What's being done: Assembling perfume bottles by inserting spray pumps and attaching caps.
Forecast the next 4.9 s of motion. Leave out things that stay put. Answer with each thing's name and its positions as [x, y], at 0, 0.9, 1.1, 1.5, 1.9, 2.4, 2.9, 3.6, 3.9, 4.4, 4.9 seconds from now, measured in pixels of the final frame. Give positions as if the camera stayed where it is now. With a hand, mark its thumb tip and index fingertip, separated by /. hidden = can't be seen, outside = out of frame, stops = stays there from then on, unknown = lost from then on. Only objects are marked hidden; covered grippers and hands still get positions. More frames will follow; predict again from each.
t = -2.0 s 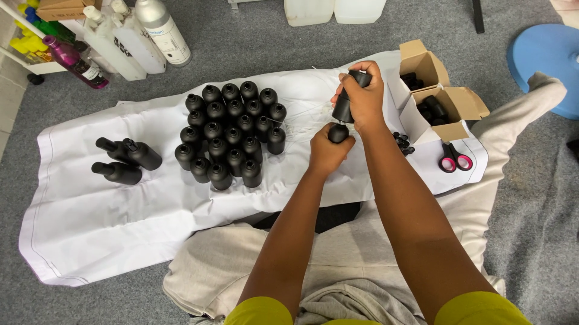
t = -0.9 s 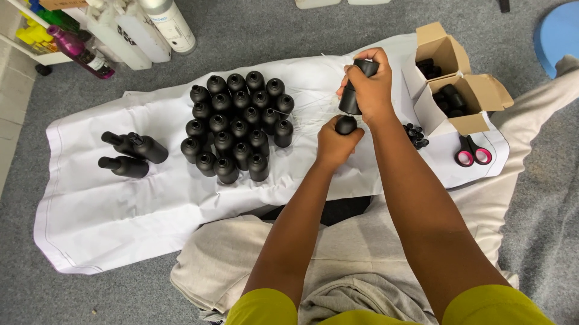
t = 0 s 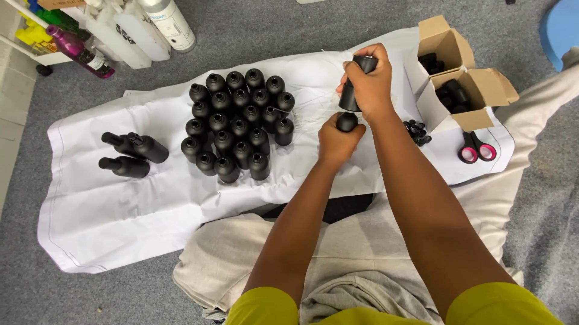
black cylindrical collar press tool: [356, 84] [363, 83] [357, 83] [358, 86] [356, 87] [355, 89] [372, 88] [402, 108] [389, 108] [379, 120] [380, 112]
matte black perfume bottle: [346, 124] [349, 127] [346, 126] [347, 128] [348, 128] [347, 127] [351, 127] [351, 116] [340, 114] [335, 119] [338, 102]
left hand: [361, 129]/[356, 126] [361, 133]/[358, 125] [359, 132]/[357, 125] [360, 133]/[359, 127] [362, 133]/[357, 126] [361, 131]/[356, 127] [364, 133]/[358, 126] [355, 128]/[351, 114] [339, 123]/[336, 113] [321, 115]/[331, 109] [335, 119]/[352, 80]
right hand: [347, 65]/[358, 55] [358, 57]/[367, 56] [347, 54]/[346, 57] [348, 50]/[353, 66] [348, 56]/[351, 68] [346, 52]/[349, 70] [362, 71]/[371, 70] [399, 125]/[391, 97] [374, 113]/[374, 93] [357, 136]/[363, 110] [357, 134]/[364, 108]

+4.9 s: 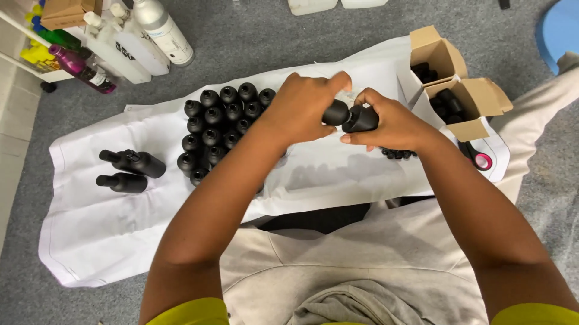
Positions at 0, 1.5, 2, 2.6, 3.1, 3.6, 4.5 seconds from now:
black cylindrical collar press tool: [371, 120] [347, 150] [383, 137] [382, 119] [355, 131] [356, 133] [356, 124]
matte black perfume bottle: [329, 111] [337, 118] [334, 121] [362, 153] [353, 159] [352, 161] [353, 155]
left hand: [327, 127]/[342, 89] [347, 80]/[352, 105] [332, 110]/[331, 99] [376, 162]/[365, 149] [369, 151]/[352, 160] stops
right hand: [349, 142]/[355, 116] [327, 154]/[337, 142] [386, 138]/[374, 109] [380, 84]/[383, 83] [339, 105]/[344, 106] [346, 105]/[346, 109] [342, 94]/[348, 98]

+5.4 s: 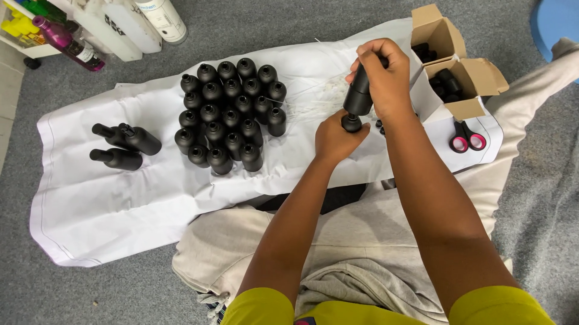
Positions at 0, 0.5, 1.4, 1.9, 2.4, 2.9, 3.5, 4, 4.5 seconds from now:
black cylindrical collar press tool: [365, 85] [357, 94] [358, 105] [360, 102] [372, 83] [366, 91] [359, 103] stops
matte black perfume bottle: [350, 125] [351, 129] [350, 136] [350, 135] [350, 128] [349, 130] [354, 137] [354, 143] [354, 143]
left hand: [366, 128]/[356, 124] [365, 131]/[356, 131] [363, 132]/[350, 138] [361, 131]/[349, 137] [362, 130]/[354, 129] [363, 132]/[355, 131] [373, 135]/[356, 142] [371, 154]/[355, 106] [378, 90]/[389, 68]
right hand: [361, 52]/[360, 51] [342, 81]/[348, 71] [347, 83]/[352, 85] [351, 77]/[356, 82] [367, 51]/[377, 54] [374, 62]/[368, 59] [351, 84]/[352, 81] [351, 83]/[354, 85] [351, 84]/[349, 80]

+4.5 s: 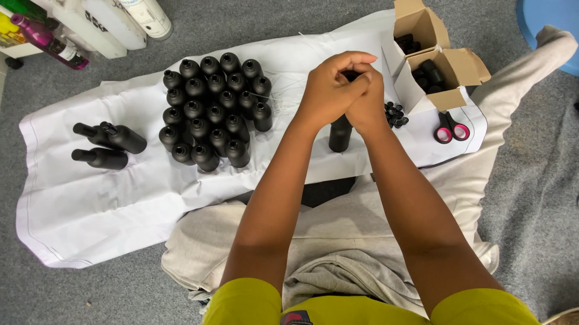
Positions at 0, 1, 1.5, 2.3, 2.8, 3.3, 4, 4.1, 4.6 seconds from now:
black cylindrical collar press tool: [346, 99] [349, 101] [347, 102] [347, 102] [394, 67] [357, 88] [341, 87] [339, 86] [335, 91]
matte black perfume bottle: [339, 138] [339, 138] [341, 133] [342, 134] [341, 131] [343, 129] [337, 123] stops
left hand: [363, 84]/[373, 61] [363, 98]/[337, 51] [359, 131]/[346, 110] [361, 132]/[342, 117] [359, 131]/[352, 124] [356, 134]/[354, 126] [352, 119]/[345, 117] stops
right hand: [336, 78]/[334, 74] [341, 80]/[342, 81] [339, 81]/[341, 81] [332, 72]/[342, 77] [423, 30]/[406, 32] [357, 47]/[351, 61] [335, 60]/[324, 43] [329, 61]/[318, 54] [328, 58]/[325, 74]

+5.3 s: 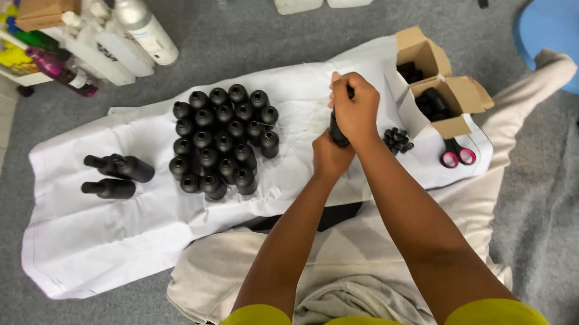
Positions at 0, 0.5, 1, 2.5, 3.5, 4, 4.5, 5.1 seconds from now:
black cylindrical collar press tool: [342, 115] [390, 75] [374, 85] [377, 92] [358, 86] [343, 91] stops
matte black perfume bottle: [339, 145] [341, 138] [337, 136] [336, 132] [338, 133] [334, 137] stops
left hand: [355, 136]/[345, 143] [358, 133]/[348, 135] [352, 134]/[340, 126] [319, 120]/[327, 113] [327, 116]/[342, 114] [323, 121]/[339, 120] stops
right hand: [341, 79]/[331, 92] [404, 33]/[410, 29] [386, 43]/[382, 51] [392, 54]/[389, 61] [360, 54]/[360, 53] [332, 67]/[338, 65] [333, 73]/[339, 67] [337, 74]/[344, 66]

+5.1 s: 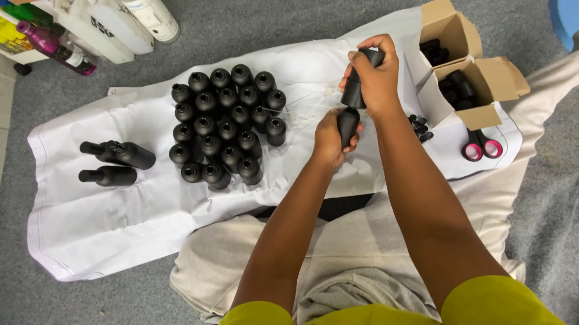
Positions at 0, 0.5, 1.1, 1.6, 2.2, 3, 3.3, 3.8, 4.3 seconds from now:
black cylindrical collar press tool: [360, 79] [362, 79] [376, 81] [410, 48] [390, 59] [375, 71] [363, 72] [356, 74] [357, 75]
matte black perfume bottle: [346, 126] [347, 126] [351, 124] [355, 117] [351, 116] [354, 118] [353, 123] [349, 124] [349, 125]
left hand: [335, 110]/[351, 109] [335, 110]/[351, 109] [340, 106]/[355, 107] [349, 106]/[360, 103] [337, 97]/[361, 102] [342, 97]/[363, 107] [360, 112]/[368, 109] [361, 122]/[364, 118] [361, 126]/[363, 122]
right hand: [354, 55]/[362, 45] [357, 55]/[365, 47] [380, 49]/[388, 52] [442, 14]/[439, 9] [413, 26]/[408, 20] [378, 43]/[383, 36] [353, 54]/[364, 39] [345, 62]/[353, 44] [346, 62]/[357, 45]

